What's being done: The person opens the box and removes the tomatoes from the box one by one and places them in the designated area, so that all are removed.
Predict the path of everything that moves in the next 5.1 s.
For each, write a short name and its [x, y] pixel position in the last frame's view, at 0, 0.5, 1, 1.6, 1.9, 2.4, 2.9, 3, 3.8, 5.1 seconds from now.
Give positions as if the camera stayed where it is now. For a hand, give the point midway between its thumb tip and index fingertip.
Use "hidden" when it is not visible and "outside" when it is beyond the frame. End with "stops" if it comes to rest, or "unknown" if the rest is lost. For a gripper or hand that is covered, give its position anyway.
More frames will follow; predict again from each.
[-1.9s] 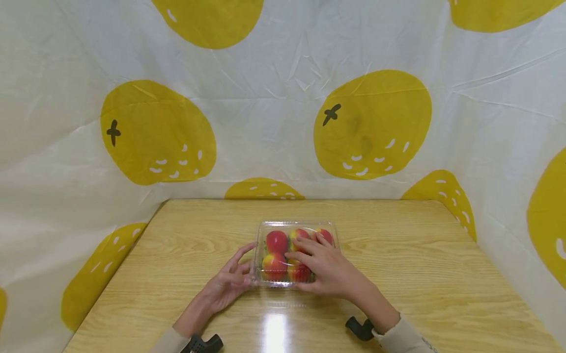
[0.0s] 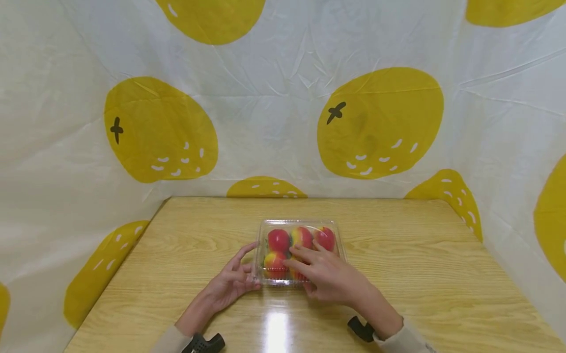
right hand: [299, 275] [299, 272] [300, 273] [302, 277] [302, 277] [302, 276] [301, 275] [301, 275] [312, 269] [317, 269]

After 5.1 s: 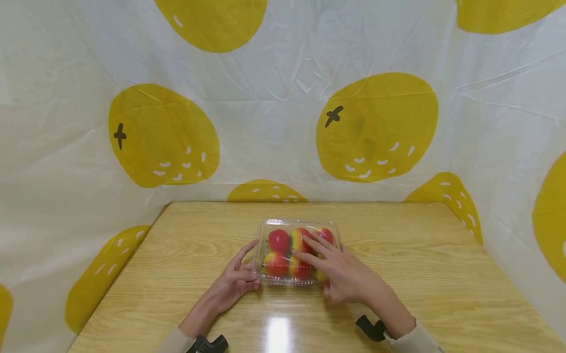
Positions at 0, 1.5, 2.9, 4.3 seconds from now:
right hand: [317, 271] [317, 270] [320, 264] [322, 248]

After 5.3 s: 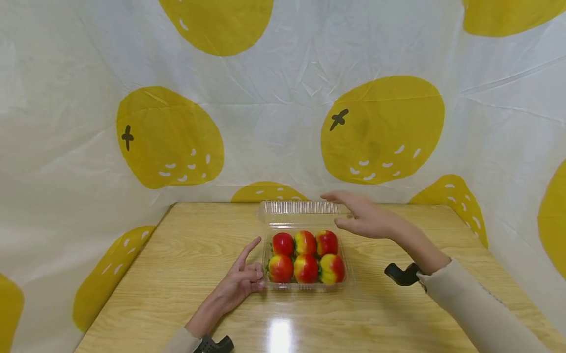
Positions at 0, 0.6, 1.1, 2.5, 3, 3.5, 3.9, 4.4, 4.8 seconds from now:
right hand: [335, 209] [338, 196] [340, 194] [344, 190] [344, 188] [344, 192] [344, 194] [344, 198] [342, 201]

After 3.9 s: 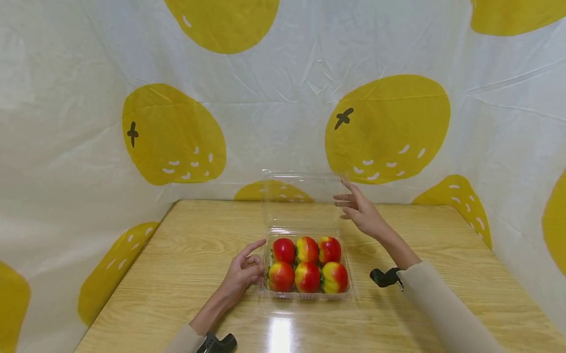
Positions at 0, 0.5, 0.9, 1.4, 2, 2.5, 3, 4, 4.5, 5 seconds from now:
right hand: [348, 193] [348, 197] [346, 200] [345, 203] [345, 204] [345, 207] [345, 210] [344, 214] stops

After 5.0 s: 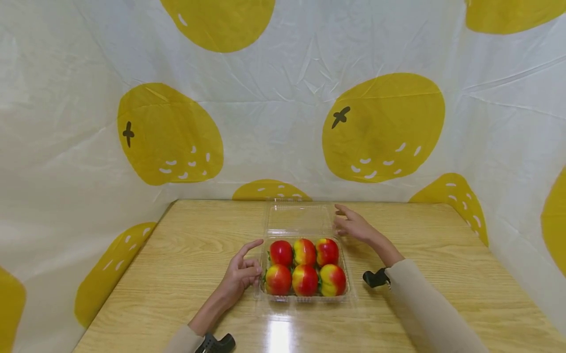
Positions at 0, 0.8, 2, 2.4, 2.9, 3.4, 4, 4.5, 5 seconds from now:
red and yellow tomato: [326, 252] [326, 252] [326, 252] [326, 251] [325, 251] [326, 249] [327, 246] [330, 242] [333, 240]
right hand: [341, 213] [339, 218] [327, 250] [326, 254] [326, 253] [328, 255] [329, 250] [329, 244] [334, 239]

